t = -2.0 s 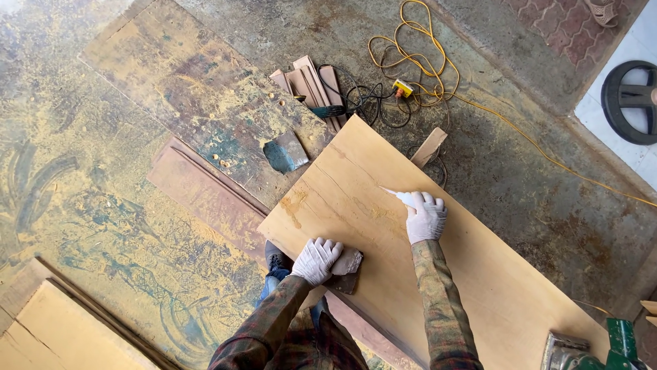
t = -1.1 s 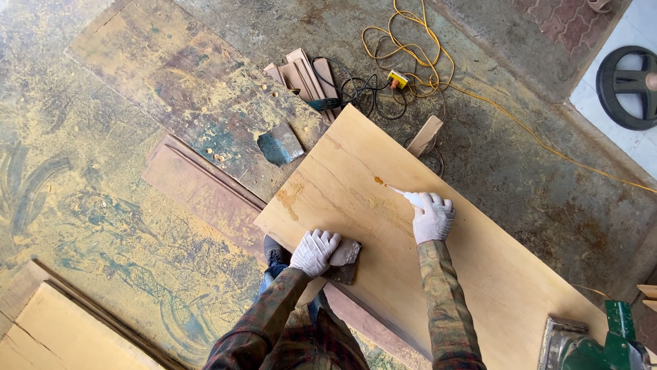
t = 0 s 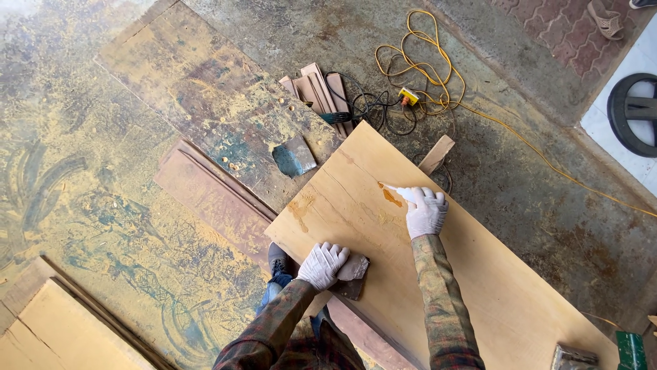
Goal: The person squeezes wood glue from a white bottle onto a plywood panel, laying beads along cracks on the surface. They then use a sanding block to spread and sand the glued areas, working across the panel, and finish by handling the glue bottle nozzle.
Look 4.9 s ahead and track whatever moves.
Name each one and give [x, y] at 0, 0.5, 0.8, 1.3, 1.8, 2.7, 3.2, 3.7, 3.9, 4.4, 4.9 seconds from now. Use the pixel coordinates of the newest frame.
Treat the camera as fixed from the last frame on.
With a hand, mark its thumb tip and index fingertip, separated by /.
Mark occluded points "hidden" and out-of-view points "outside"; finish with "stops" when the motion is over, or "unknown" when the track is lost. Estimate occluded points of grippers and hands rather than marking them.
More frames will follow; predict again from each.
white glue bottle: [408, 193] [452, 249] [482, 300] stops
dark folded sandpaper pad: [350, 287] [353, 275] [380, 250] [383, 267] [395, 243] [395, 238] [440, 215] [352, 222] [365, 200] [379, 200] [393, 239]
worn brown sandpaper piece: [352, 267] [344, 260] [343, 243] [360, 268] [351, 281] stops
left hand: [337, 269]/[347, 249] [334, 272]/[346, 251] [353, 254]/[355, 243] [366, 274]/[372, 269] [338, 295]/[361, 272] [347, 280]/[366, 263] [344, 283]/[365, 266] [344, 283]/[366, 268] [342, 283]/[365, 267] [344, 281]/[364, 264] [341, 279]/[362, 263]
right hand: [408, 199]/[411, 191] [441, 249]/[460, 243] [469, 294]/[490, 295] [396, 290]/[384, 266] [386, 264]/[386, 240] [379, 253]/[380, 229] [425, 220]/[431, 205] [347, 237]/[339, 216] [355, 213]/[351, 194] [369, 211]/[368, 193] [386, 249]/[378, 229]

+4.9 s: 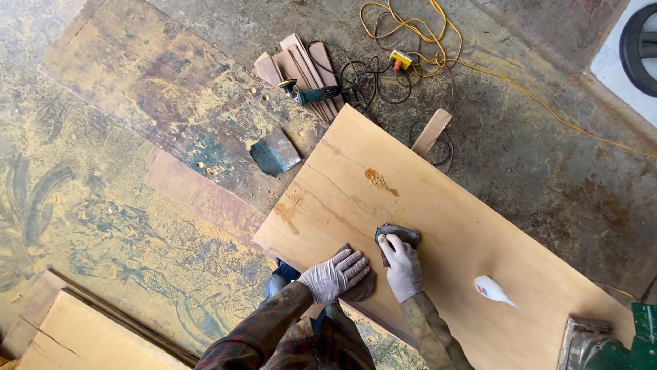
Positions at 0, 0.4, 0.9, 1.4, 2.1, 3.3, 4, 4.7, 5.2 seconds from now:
dark folded sandpaper pad: [397, 238] [411, 231] [422, 230] [434, 209] [390, 184] [372, 174] [412, 201] [383, 187] [435, 242]
right hand: [391, 251]/[381, 232] [407, 250]/[398, 229] [419, 234]/[418, 219] [436, 211]/[439, 199] [383, 189]/[382, 179] [384, 180]/[377, 169] [391, 209]/[387, 195] [378, 200]/[371, 186] [426, 239]/[427, 221]

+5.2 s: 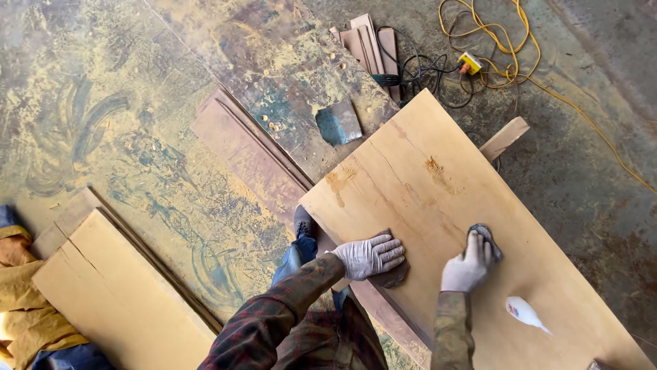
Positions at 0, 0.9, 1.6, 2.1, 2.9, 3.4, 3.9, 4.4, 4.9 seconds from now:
white glue bottle: [523, 311] [523, 311] [523, 311] [523, 311] [523, 311] [534, 301] [365, 300] [202, 358] [177, 330]
dark folded sandpaper pad: [485, 242] [483, 246] [504, 231] [460, 227] [453, 283] [449, 283] [449, 283] hidden hidden
worn brown sandpaper piece: [388, 267] [388, 267] [388, 267] [388, 267] [403, 233] [421, 242] [386, 249] hidden hidden
left hand: [378, 268]/[402, 255] [372, 264]/[394, 251] [372, 265]/[397, 252] [372, 265]/[396, 251] [384, 236]/[401, 210] [417, 274]/[423, 221] [374, 305]/[376, 288] [216, 350]/[211, 340] [190, 323]/[188, 318]
right hand: [466, 240]/[472, 222] [448, 243]/[452, 225] [462, 236]/[466, 216] [432, 239]/[434, 216] [414, 291]/[434, 265] [518, 299]/[554, 297] [364, 301]/[368, 286] [222, 358]/[208, 342] [290, 253]/[293, 244]

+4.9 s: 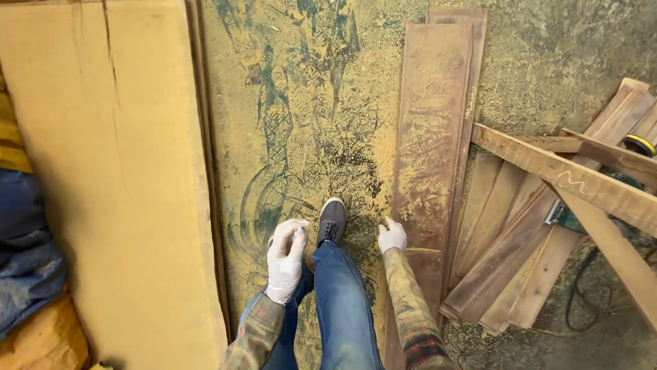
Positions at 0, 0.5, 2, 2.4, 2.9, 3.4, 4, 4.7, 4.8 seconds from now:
white glue bottle: [292, 236] [341, 186] [353, 191] [355, 191] [355, 190] [350, 191] stops
left hand: [305, 237]/[305, 228] [348, 192]/[350, 185] [363, 196]/[365, 192] [365, 197]/[367, 191] [364, 196]/[366, 192] [358, 197]/[361, 193] [359, 195]/[361, 190] stops
right hand: [382, 222]/[389, 215] [381, 187]/[403, 196] [381, 195]/[382, 187] [378, 194]/[378, 183] [377, 195]/[389, 176] [377, 202]/[376, 192] [374, 194]/[376, 185] [377, 187]/[389, 173] [373, 197]/[379, 183]

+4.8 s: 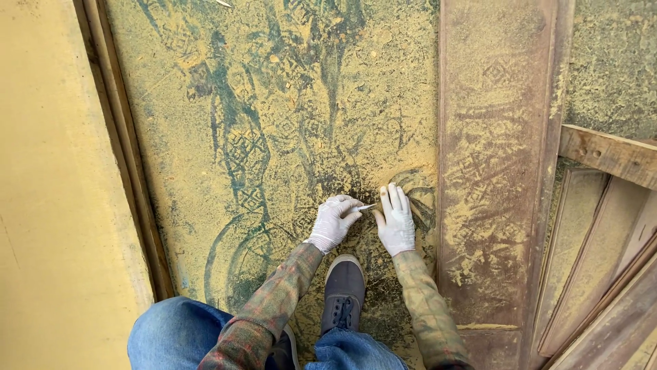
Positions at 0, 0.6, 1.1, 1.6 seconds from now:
white glue bottle: [347, 212] [357, 221] [356, 221] [373, 239]
left hand: [360, 215]/[360, 205] [369, 225]/[370, 215] [368, 225]/[370, 217] [393, 246]/[397, 229]
right hand: [383, 207]/[387, 187] [386, 218]/[388, 207] [387, 217]/[389, 207] [450, 245]/[461, 202]

